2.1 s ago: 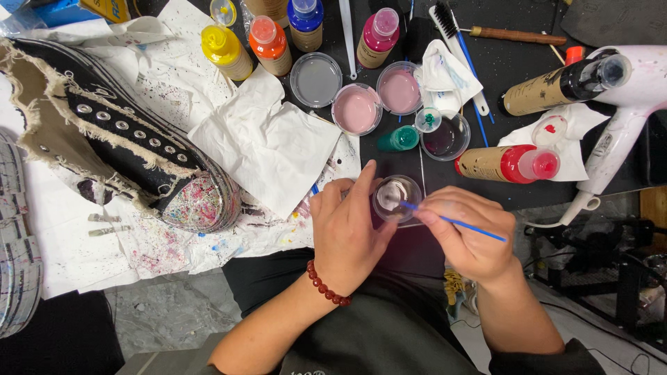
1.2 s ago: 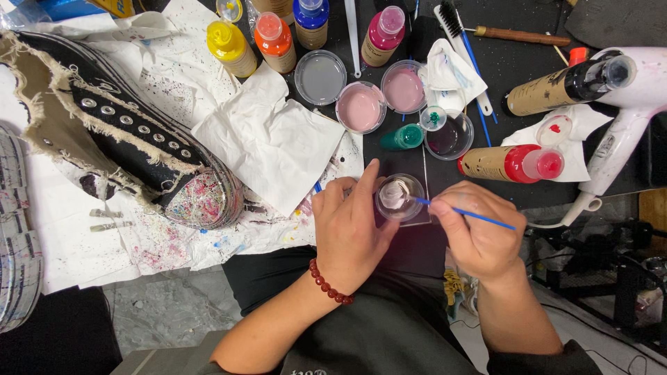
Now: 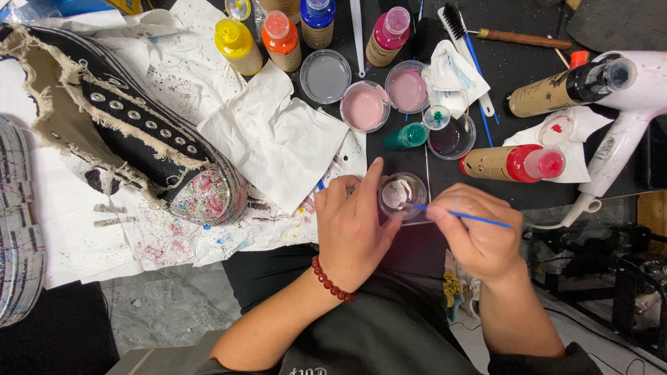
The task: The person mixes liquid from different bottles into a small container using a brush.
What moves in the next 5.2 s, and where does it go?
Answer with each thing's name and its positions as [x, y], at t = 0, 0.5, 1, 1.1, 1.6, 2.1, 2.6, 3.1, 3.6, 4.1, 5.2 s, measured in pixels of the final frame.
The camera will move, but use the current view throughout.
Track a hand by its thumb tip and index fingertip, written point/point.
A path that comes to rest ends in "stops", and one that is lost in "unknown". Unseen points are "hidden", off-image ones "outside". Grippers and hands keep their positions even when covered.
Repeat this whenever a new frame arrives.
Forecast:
thin blue paintbrush: [455, 214] [457, 210] [452, 210] [458, 207] [462, 206] [458, 189] [458, 189] [459, 193] [455, 194] stops
small green paint bottle: [405, 136] [405, 136] [405, 136] [405, 136] [394, 135] [385, 171] [400, 189] [405, 201] [403, 199] [397, 200] [395, 197]
left hand: [396, 214]/[378, 158] [395, 215]/[378, 160] [397, 212]/[379, 157] [398, 216]/[382, 157] [396, 153]/[397, 117] [360, 166]/[385, 155] [377, 188]/[383, 180] [375, 203]/[384, 189] [369, 204]/[389, 182] [364, 204]/[383, 189] [367, 198]/[384, 188]
right hand: [436, 201]/[436, 201] [434, 204]/[434, 204] [434, 200]/[436, 202] [435, 198]/[437, 200] [440, 194]/[438, 198] [445, 186]/[438, 188] [441, 184]/[437, 186] [440, 187]/[436, 189] [435, 187]/[432, 190] stops

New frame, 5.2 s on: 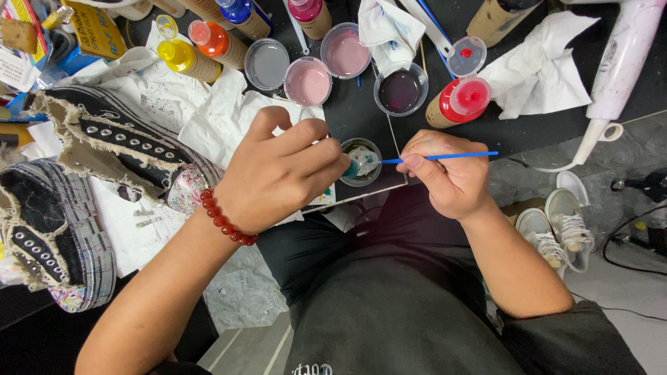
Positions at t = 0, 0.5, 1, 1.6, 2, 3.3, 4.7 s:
small clear plastic mixing cup: [361, 162] [361, 162] [361, 162] [361, 162] [361, 162] [361, 162] [373, 168]
thin blue paintbrush: [434, 157] [435, 158] [433, 155] [427, 159] [418, 161] [434, 148] [427, 173]
small green paint bottle: [349, 167] [354, 166] [353, 167] [327, 154] [298, 103] [358, 79] [353, 88]
left hand: [328, 172]/[341, 160] [328, 182]/[342, 162] [326, 174]/[343, 160] [314, 162]/[320, 141] [337, 122]/[289, 72] [376, 101]/[357, 51] [384, 188]/[354, 138]
right hand: [410, 154]/[410, 159] [411, 154]/[411, 159] [409, 155]/[411, 160] [404, 157]/[406, 162] [397, 159]/[402, 159] [416, 147]/[414, 152] [408, 165]/[410, 167]

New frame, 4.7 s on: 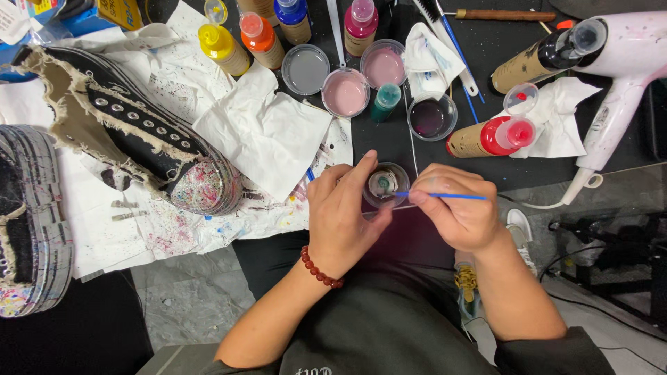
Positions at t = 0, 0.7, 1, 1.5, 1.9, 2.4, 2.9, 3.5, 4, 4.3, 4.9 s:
thin blue paintbrush: [436, 195] [436, 199] [440, 196] [446, 204] [446, 200] [443, 206] [443, 197] [444, 206] [439, 203] [435, 203] [430, 198]
right hand: [417, 186]/[421, 187] [416, 188]/[420, 190] [419, 187]/[422, 188] [424, 199]/[423, 197] [425, 196]/[424, 197] [425, 193]/[425, 195] [424, 193]/[423, 195] [424, 198]/[424, 199] [420, 191]/[421, 196] [418, 190]/[418, 193] [413, 195]/[413, 198]

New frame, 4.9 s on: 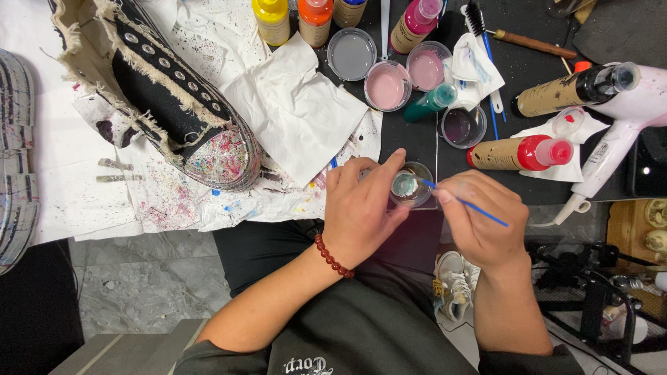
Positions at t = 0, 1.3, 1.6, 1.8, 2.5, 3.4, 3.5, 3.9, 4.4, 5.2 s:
small clear plastic mixing cup: [411, 184] [411, 182] [411, 182] [412, 182] [412, 183] [414, 183] [414, 183] [413, 205] [403, 242] [392, 252]
thin blue paintbrush: [459, 199] [461, 203] [462, 207] [463, 204] [467, 196] [465, 200] [459, 210] [507, 244] [495, 293] [479, 299]
left hand: [404, 205]/[402, 150] [403, 205]/[401, 148] [404, 204]/[401, 148] [404, 204]/[401, 148] [404, 205]/[403, 150] [407, 205]/[404, 149] [406, 206]/[405, 149] [408, 224]/[396, 166] [402, 268]/[355, 198] [386, 276]/[343, 197]
right hand: [441, 194]/[441, 197] [442, 193]/[441, 194] [445, 192]/[444, 193] [446, 192]/[446, 194] [448, 190]/[447, 193] [444, 194]/[444, 195] [445, 195]/[445, 196] [480, 225]/[479, 218] [458, 273]/[462, 264] [436, 285]/[445, 277]

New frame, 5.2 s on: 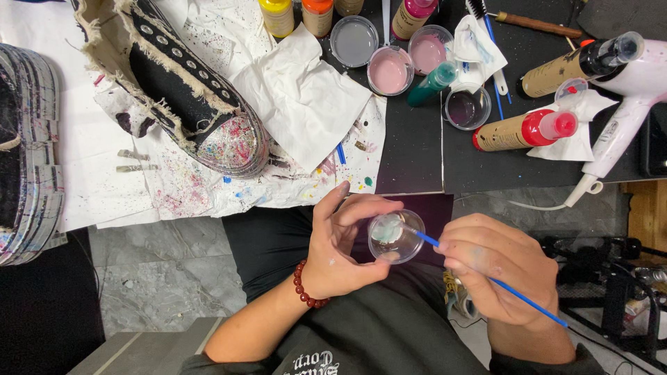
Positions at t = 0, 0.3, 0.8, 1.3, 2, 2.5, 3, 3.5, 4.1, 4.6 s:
small clear plastic mixing cup: [395, 235] [392, 234] [392, 233] [391, 232] [385, 227] [382, 224] [382, 222] [385, 223] stops
thin blue paintbrush: [479, 273] [469, 284] [465, 284] [470, 272] [481, 257] [461, 263] [455, 277] [455, 261] [452, 265] [457, 261]
left hand: [391, 262]/[346, 183] [387, 261]/[345, 183] [390, 261]/[347, 185] [387, 258]/[345, 184] [386, 253]/[338, 186] [382, 250]/[337, 187] [381, 246]/[339, 189] unknown
right hand: [438, 263]/[446, 253] [432, 272]/[440, 259] [435, 269]/[441, 260] [433, 258]/[442, 248] [449, 247]/[449, 233] [433, 258]/[435, 250] [429, 254]/[433, 247] [426, 249]/[431, 243] stops

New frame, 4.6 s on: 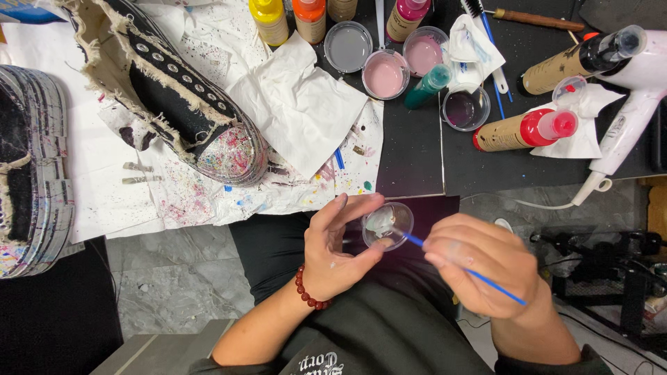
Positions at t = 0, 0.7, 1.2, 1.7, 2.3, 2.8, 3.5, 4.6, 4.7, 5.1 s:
thin blue paintbrush: [456, 265] [459, 256] [443, 263] [452, 248] [449, 244] [437, 253] [449, 249] [437, 243] [438, 259] [432, 254]
right hand: [426, 250]/[433, 243] [427, 245]/[432, 242] [422, 245]/[428, 241] [422, 241]/[428, 237] [418, 239]/[427, 234] [416, 238]/[426, 234] [419, 233]/[427, 232] [412, 236]/[424, 234] [413, 237]/[422, 233] [404, 238]/[416, 236]

